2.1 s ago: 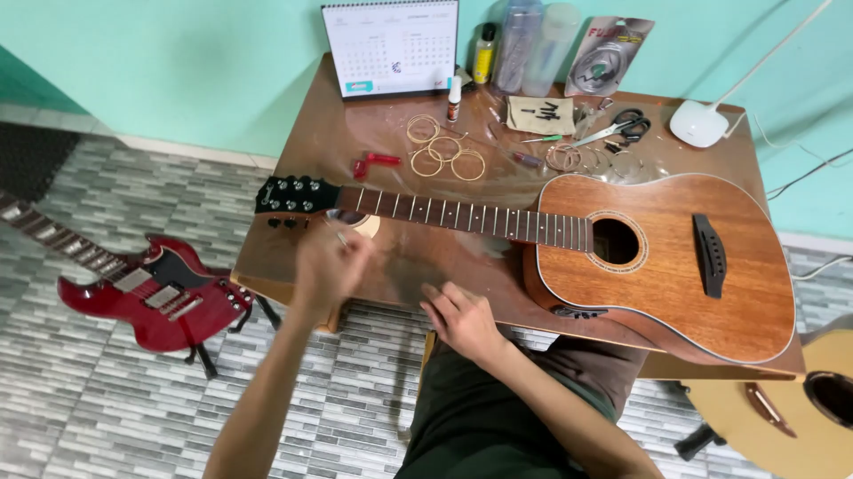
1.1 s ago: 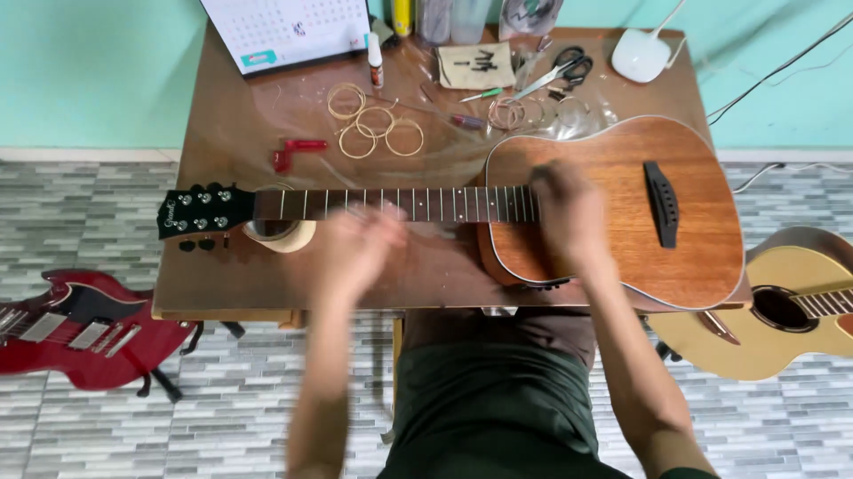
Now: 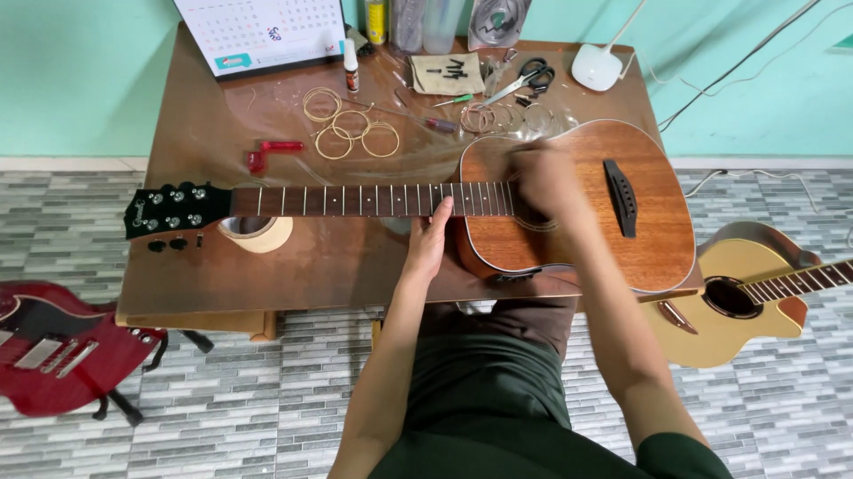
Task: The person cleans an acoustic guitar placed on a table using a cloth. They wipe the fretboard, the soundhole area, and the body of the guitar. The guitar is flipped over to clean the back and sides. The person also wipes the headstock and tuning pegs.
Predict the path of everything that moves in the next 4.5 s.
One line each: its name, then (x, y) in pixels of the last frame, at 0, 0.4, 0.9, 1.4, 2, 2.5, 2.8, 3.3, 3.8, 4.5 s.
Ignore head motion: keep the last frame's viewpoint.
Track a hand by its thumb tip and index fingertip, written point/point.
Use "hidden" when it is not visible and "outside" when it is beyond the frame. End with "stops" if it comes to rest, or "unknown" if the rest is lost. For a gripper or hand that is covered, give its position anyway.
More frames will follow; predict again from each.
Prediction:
small grey cleaning cloth: (522, 160) (455, 205) (432, 226) (431, 231) (431, 238) (434, 186) (431, 185) (474, 202) (531, 145) (504, 168)
left hand: (451, 204)/(428, 201) (433, 233)/(420, 233) (435, 232)/(433, 230) (438, 232)/(434, 216) (444, 252)/(428, 232) (425, 217)/(419, 217) (415, 211)/(424, 206) (446, 195)/(419, 216) (439, 204)/(422, 226) (440, 204)/(425, 222)
right hand: (521, 169)/(508, 161) (471, 217)/(470, 202) (480, 204)/(480, 184) (479, 201)/(484, 180) (490, 198)/(496, 172) (438, 207)/(424, 186) (441, 206)/(419, 186) (472, 227)/(463, 212) (548, 152)/(539, 145) (516, 174)/(500, 167)

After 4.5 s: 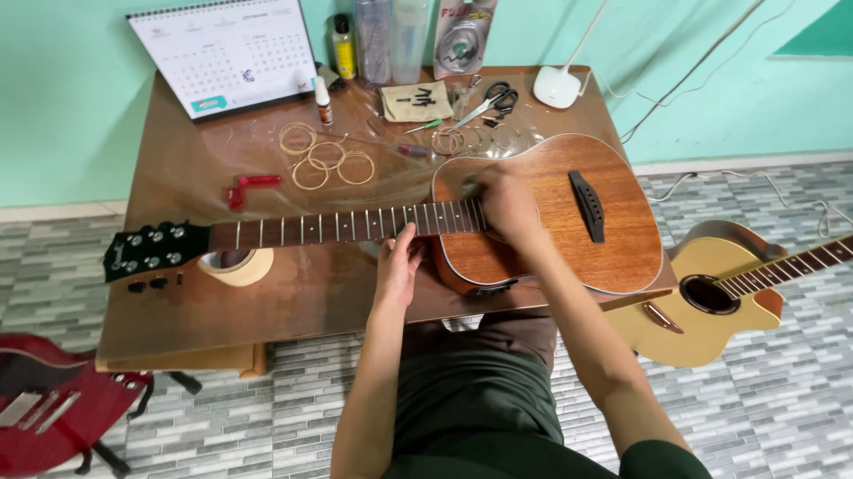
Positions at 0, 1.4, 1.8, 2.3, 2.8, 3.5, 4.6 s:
small grey cleaning cloth: (476, 184) (548, 207) (501, 181) (511, 175) (535, 231) (576, 196) (562, 247)
right hand: (488, 189)/(472, 183) (552, 218)/(555, 220) (508, 189)/(498, 182) (525, 186)/(508, 178) (531, 241)/(526, 232) (576, 211)/(566, 205) (575, 258)/(570, 244)

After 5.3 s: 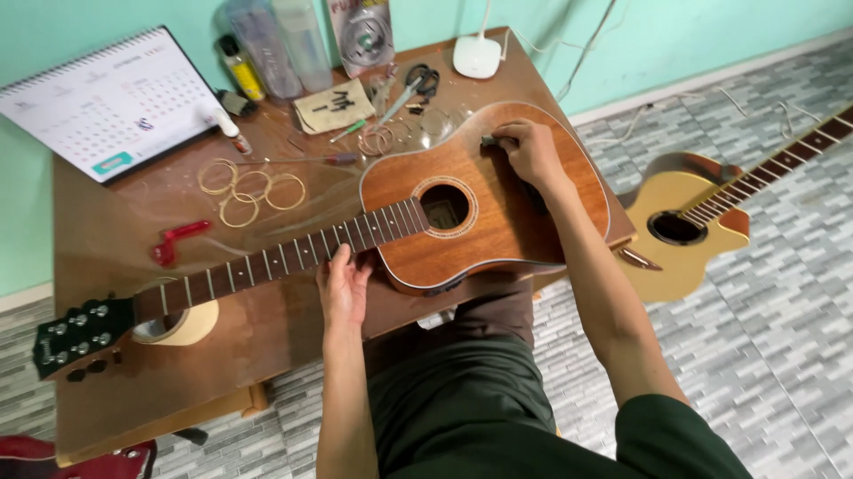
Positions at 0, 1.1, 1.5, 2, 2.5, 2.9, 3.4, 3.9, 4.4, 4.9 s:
small grey cleaning cloth: (492, 141) (524, 158) (390, 223) (344, 214) (548, 136) (496, 240) (558, 234) (495, 101) (341, 231) (278, 260)
left hand: (345, 250)/(340, 261) (342, 246)/(330, 272) (332, 261)/(335, 262) (331, 239)/(338, 243) (334, 242)/(333, 256) (335, 241)/(334, 263) (336, 241)/(333, 260) (335, 244)/(329, 265) (336, 239)/(336, 253) (261, 271)/(261, 267)
right hand: (500, 142)/(492, 134) (524, 163)/(526, 158) (399, 239)/(391, 229) (359, 222)/(351, 220) (559, 140)/(553, 136) (493, 250)/(494, 252) (565, 243)/(561, 237) (502, 103)/(491, 98) (350, 221)/(334, 222) (307, 270)/(277, 255)

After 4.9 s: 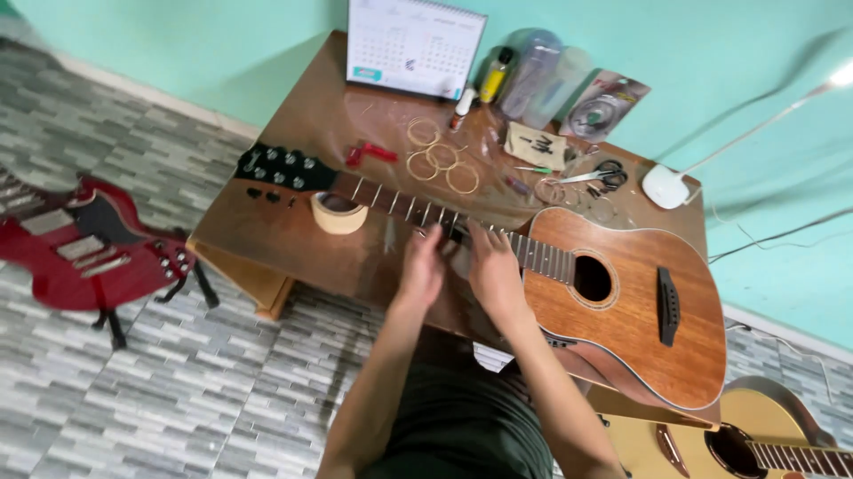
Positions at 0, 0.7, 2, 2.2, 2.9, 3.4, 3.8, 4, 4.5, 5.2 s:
small grey cleaning cloth: (467, 226) (372, 176) (436, 287) (313, 199) (325, 142) (312, 157) (281, 144) (289, 155) (235, 152) (308, 149)
left hand: (444, 224)/(443, 222) (437, 229)/(431, 219) (426, 284)/(429, 278) (326, 216)/(308, 201) (333, 163)/(338, 158) (305, 167)/(309, 158) (282, 156)/(277, 145) (285, 170)/(282, 156) (249, 158)/(240, 149) (286, 159)/(294, 149)
right hand: (479, 249)/(470, 223) (365, 184)/(364, 171) (450, 298)/(444, 297) (474, 248)/(494, 224) (459, 247)/(486, 219) stops

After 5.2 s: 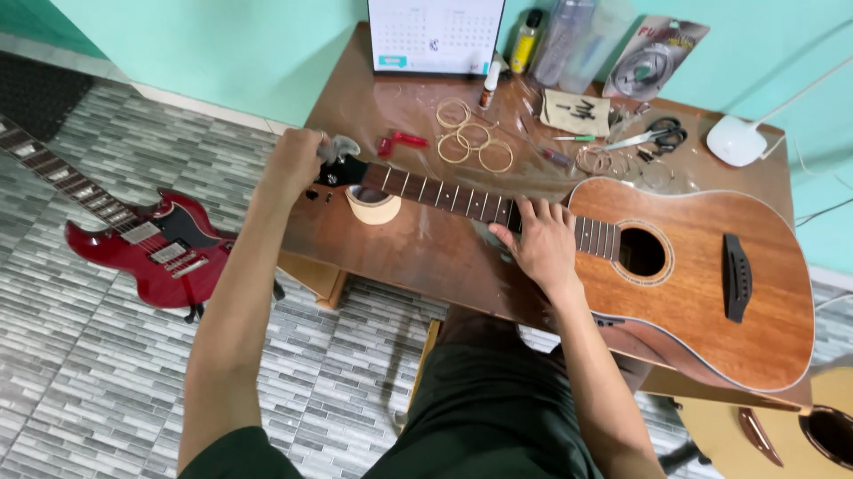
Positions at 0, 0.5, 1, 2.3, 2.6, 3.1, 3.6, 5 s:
small grey cleaning cloth: (340, 148) (327, 147) (311, 181) (342, 155) (359, 150) (362, 200) (598, 258) (580, 240)
left hand: (320, 160)/(327, 149) (313, 160)/(309, 158) (321, 200)/(310, 196) (352, 180)/(352, 172) (358, 186)/(362, 157) (363, 227)/(366, 205) (568, 293)/(572, 279) (551, 214)/(519, 230)
right hand: (492, 230)/(520, 200) (492, 231)/(520, 201) (493, 231)/(520, 197) (493, 230)/(522, 197) (495, 230)/(524, 199) (498, 226)/(526, 195) (627, 260)/(621, 246) (573, 264)/(571, 250)

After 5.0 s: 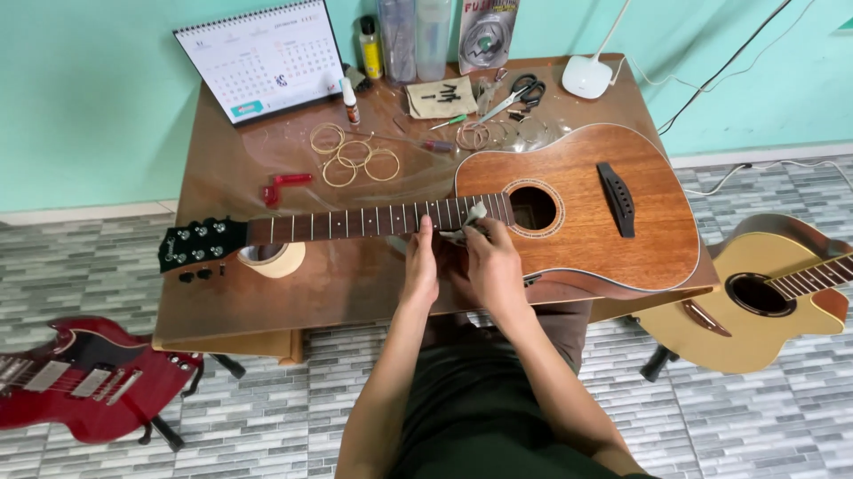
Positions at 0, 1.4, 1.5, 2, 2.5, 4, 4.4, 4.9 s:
small grey cleaning cloth: (469, 218) (566, 183) (528, 243) (564, 246) (629, 249) (585, 245) (654, 245) (520, 229)
left hand: (429, 205)/(418, 227) (467, 247)/(450, 225) (477, 272)/(450, 236) (443, 251)/(425, 247) (432, 220)/(407, 237) (437, 217)/(414, 234) (439, 213)/(416, 229) (302, 259)/(264, 273)
right hand: (472, 242)/(465, 230) (581, 189)/(571, 182) (533, 258)/(534, 251) (567, 260)/(562, 246) (635, 263)/(624, 250) (594, 258)/(595, 245) (655, 258)/(664, 248) (521, 303)/(522, 223)

